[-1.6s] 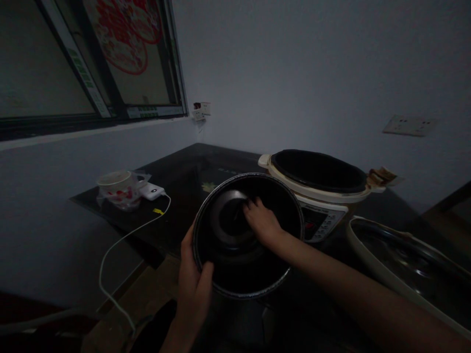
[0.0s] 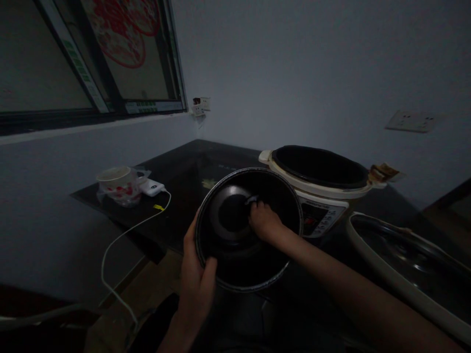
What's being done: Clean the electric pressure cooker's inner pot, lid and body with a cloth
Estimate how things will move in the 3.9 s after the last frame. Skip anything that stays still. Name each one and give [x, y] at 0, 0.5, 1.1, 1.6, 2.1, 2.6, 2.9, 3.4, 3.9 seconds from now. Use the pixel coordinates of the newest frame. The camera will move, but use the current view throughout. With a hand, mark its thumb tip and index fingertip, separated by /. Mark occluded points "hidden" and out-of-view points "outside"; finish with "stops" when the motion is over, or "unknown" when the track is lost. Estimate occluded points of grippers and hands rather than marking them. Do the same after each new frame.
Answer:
black cleaning cloth: [251, 206] [216, 239] [228, 193] [238, 243] [234, 196] [220, 240] [237, 229] [229, 199] [226, 202]
right hand: [250, 216]/[253, 209] [211, 243]/[206, 234] [224, 187]/[217, 180] [242, 249]/[239, 239] [235, 197]/[227, 190] [221, 246]/[217, 245] [238, 239]/[233, 224] [227, 207]/[225, 194] [222, 211]/[220, 198]

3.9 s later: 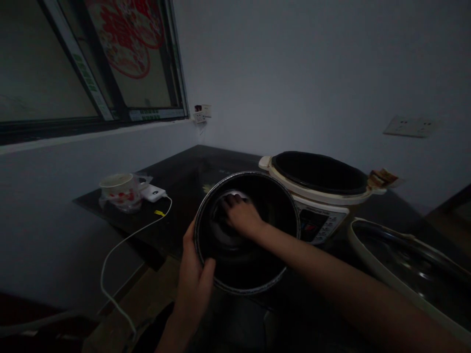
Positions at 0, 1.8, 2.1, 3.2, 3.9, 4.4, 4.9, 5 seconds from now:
black cleaning cloth: [227, 208] [222, 249] [216, 206] [255, 208] [271, 241] [224, 273] [267, 230] [273, 225]
right hand: [223, 217]/[221, 204] [221, 256]/[220, 249] [216, 192]/[207, 187] [259, 215]/[250, 213] [270, 261]/[267, 257] [227, 277]/[215, 276] unknown

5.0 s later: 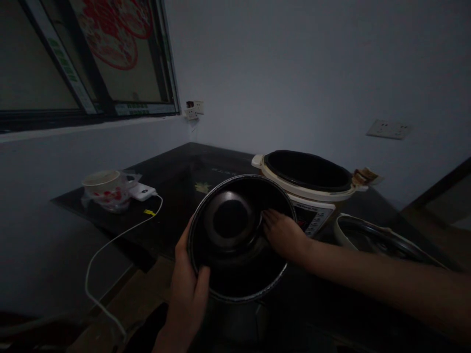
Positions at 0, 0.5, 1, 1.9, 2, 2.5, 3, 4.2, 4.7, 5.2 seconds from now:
black cleaning cloth: [265, 222] [269, 207] [208, 259] [207, 255] [204, 244] [238, 203] [237, 198] [261, 200] [252, 196] [243, 192]
left hand: [204, 255]/[192, 223] [203, 253]/[192, 220] [200, 252]/[191, 223] [201, 256]/[190, 226] [203, 257]/[191, 227] [206, 259]/[192, 227] [204, 259]/[191, 226] [205, 251]/[192, 218] [202, 245]/[192, 213] [204, 248]/[192, 216]
right hand: [265, 238]/[256, 229] [274, 226]/[258, 220] [207, 266]/[194, 249] [203, 255]/[188, 247] [199, 241]/[185, 230] [243, 190]/[244, 179] [244, 186]/[243, 166] [259, 213]/[239, 208] unknown

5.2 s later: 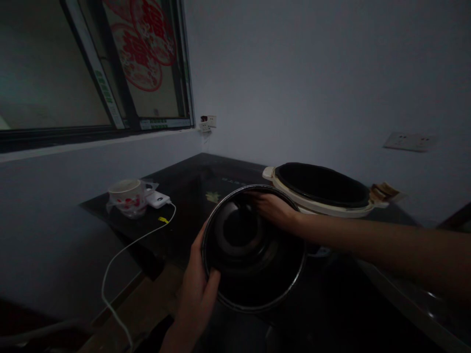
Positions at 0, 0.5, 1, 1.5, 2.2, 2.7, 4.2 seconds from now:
gold inner pot with black interior: [254, 247] [254, 246] [254, 248] [253, 245] [249, 243] [244, 243] [237, 235]
black cleaning cloth: [254, 203] [253, 203] [251, 203] [221, 263] [261, 295] [319, 284] [277, 275]
left hand: [216, 258]/[206, 226] [215, 258]/[207, 225] [214, 257]/[207, 228] [216, 257]/[208, 228] [213, 255]/[202, 227] [210, 253]/[199, 225] [207, 237]/[210, 228]

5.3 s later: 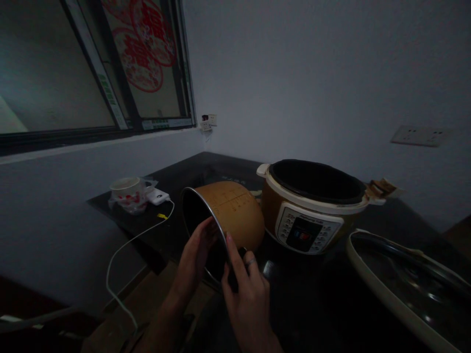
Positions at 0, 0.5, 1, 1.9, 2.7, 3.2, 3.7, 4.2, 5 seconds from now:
gold inner pot with black interior: [224, 226] [227, 226] [218, 258] [276, 304] [279, 308] [275, 309] [279, 307] [277, 301] [275, 293]
black cleaning cloth: [237, 270] [235, 287] [337, 301] [371, 258] [304, 284] [308, 301] [309, 255] [320, 251] [302, 239]
left hand: [197, 230]/[214, 219] [216, 220]/[220, 214] [180, 244]/[186, 239] [234, 264]/[239, 260] [241, 279]/[250, 270] [239, 289]/[248, 279] [236, 287]/[244, 279] [229, 275]/[236, 273] unknown
right hand: [230, 267]/[228, 237] [242, 285]/[244, 251] [337, 337]/[343, 305] [381, 271]/[362, 237] [310, 331]/[268, 278] [307, 346]/[271, 280] [302, 271]/[273, 236] [326, 296]/[301, 225] [321, 259]/[276, 223]

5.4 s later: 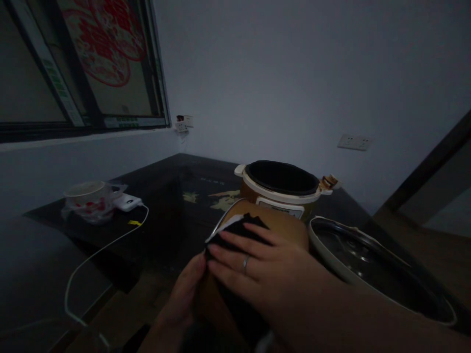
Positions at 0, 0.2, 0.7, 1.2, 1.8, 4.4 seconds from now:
gold inner pot with black interior: [252, 270] [249, 270] [248, 278] [241, 263] [240, 268] [239, 272]
black cleaning cloth: [239, 265] [235, 266] [249, 218] [217, 276] [269, 203] [262, 206]
left hand: [204, 255]/[217, 253] [199, 250]/[218, 252] [201, 252]/[220, 250] [195, 243]/[219, 247] [196, 249]/[211, 248] [189, 251]/[199, 242]
right hand: [232, 307]/[207, 265] [226, 308]/[203, 269] [256, 223]/[236, 209] [209, 317]/[195, 281] [268, 206]/[252, 196] [260, 208]/[246, 211]

